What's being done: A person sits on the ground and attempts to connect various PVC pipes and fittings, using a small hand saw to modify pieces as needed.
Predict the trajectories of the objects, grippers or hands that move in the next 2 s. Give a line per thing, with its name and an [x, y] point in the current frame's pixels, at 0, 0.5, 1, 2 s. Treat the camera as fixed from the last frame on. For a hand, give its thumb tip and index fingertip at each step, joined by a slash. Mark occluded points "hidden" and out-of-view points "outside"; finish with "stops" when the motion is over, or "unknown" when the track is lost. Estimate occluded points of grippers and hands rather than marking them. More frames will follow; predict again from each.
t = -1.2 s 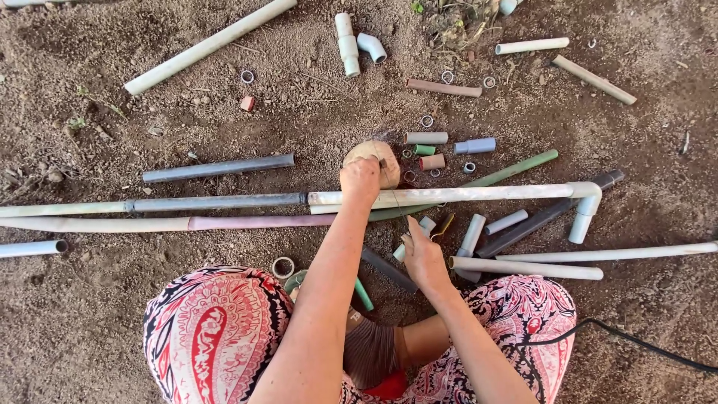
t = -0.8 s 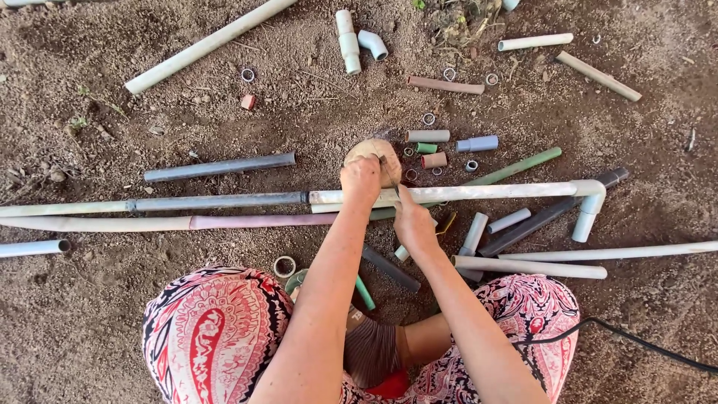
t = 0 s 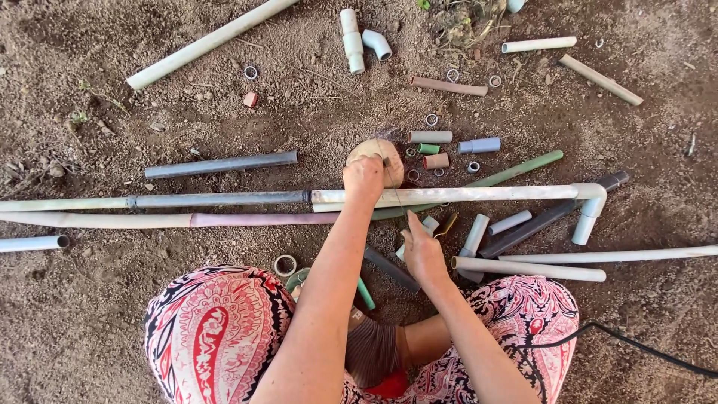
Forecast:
small hand saw blade: [398, 196] [392, 174] [386, 161] [390, 172]
right hand: [406, 232]/[411, 207] [398, 207]/[402, 188] [390, 194]/[395, 169] [399, 204]/[403, 186]

